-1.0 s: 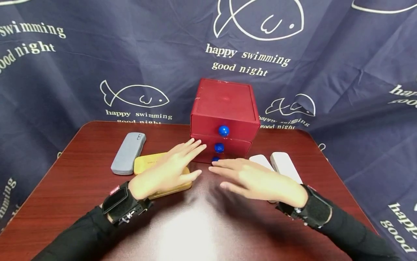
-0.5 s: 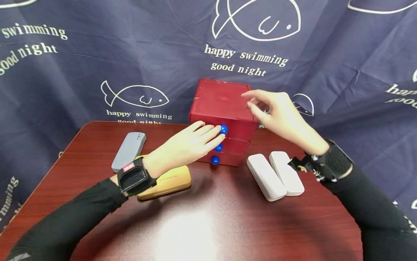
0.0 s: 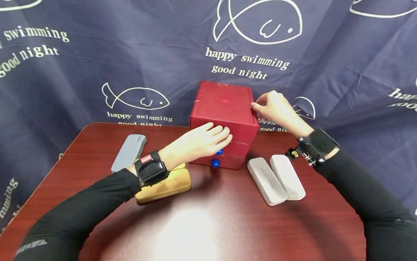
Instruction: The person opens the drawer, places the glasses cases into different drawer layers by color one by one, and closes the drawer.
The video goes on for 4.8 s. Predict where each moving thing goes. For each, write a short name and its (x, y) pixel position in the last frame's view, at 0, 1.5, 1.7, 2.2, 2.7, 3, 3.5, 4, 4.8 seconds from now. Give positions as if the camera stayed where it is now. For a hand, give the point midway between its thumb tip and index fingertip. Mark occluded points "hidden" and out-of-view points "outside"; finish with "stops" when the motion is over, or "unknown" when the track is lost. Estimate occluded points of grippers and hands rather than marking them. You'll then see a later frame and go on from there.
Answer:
red drawer with blue knob: (224, 130) (224, 136) (224, 140) (225, 144) (224, 149) stops
left hand: (224, 138) (229, 148) (229, 154) (230, 166) (226, 175) (228, 176) (226, 179) (225, 176) (139, 129)

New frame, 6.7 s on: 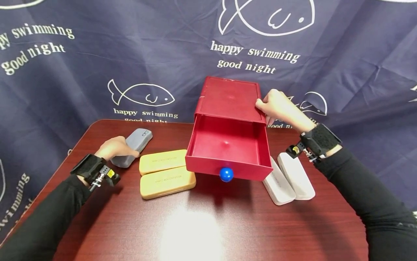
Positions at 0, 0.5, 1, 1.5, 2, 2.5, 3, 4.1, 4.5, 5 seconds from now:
gray glasses case: (132, 147) (131, 145) (134, 134) (147, 110) (181, 112) (195, 118) (203, 120) (216, 135) (221, 136) (221, 137)
left hand: (127, 154) (123, 151) (124, 140) (142, 117) (176, 116) (188, 122) (195, 123) (213, 139) (216, 139) (216, 137)

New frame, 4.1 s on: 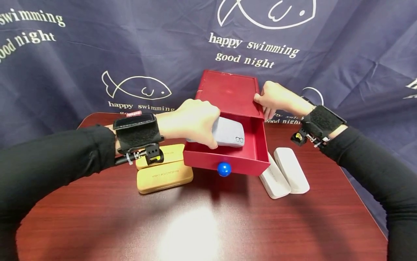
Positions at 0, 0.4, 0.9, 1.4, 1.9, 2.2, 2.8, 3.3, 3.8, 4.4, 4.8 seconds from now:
gray glasses case: (216, 131) (220, 132) (220, 133) (228, 137) stops
left hand: (211, 134) (215, 134) (215, 133) (220, 136) (217, 138) (217, 139) (216, 140) (217, 137) (237, 129) (247, 167) (238, 171)

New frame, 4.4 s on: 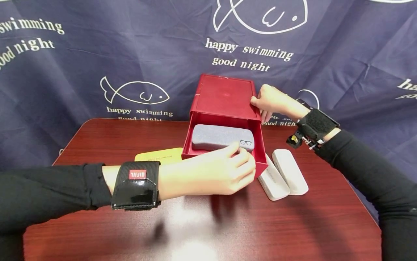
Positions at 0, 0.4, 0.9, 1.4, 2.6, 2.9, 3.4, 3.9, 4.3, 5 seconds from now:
red drawer with blue knob: (224, 152) (224, 152) (225, 153) (225, 152) (224, 142) (225, 143) (225, 130) (224, 124) stops
left hand: (244, 168) (236, 172) (231, 176) (234, 173) (231, 160) (232, 160) (229, 140) (228, 131) stops

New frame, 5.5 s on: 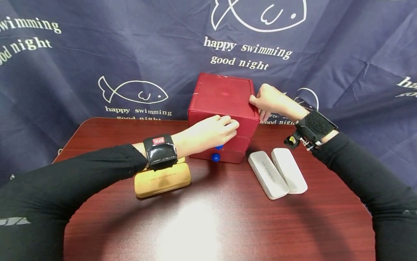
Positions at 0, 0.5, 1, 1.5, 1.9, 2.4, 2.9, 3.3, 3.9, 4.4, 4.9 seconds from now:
left hand: (227, 131) (224, 133) (224, 145) (221, 146) (220, 146) (220, 144) (221, 144) (223, 144) (224, 144) (225, 147) (225, 155)

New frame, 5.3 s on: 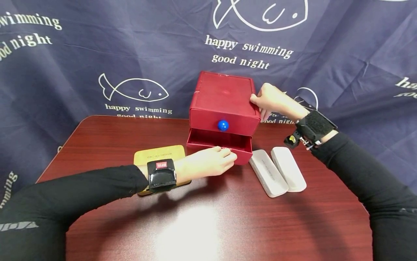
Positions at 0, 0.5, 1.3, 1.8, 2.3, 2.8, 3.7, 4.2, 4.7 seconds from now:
red drawer with blue knob: (220, 147) (219, 151) (218, 157) stops
left hand: (226, 160) (225, 170) (225, 187) (226, 192) (224, 191) (227, 164) (193, 90) (191, 95) (196, 101)
right hand: (255, 103) (255, 104) (255, 104) (255, 104) (255, 103) (253, 103) (275, 114) (279, 143) (282, 157)

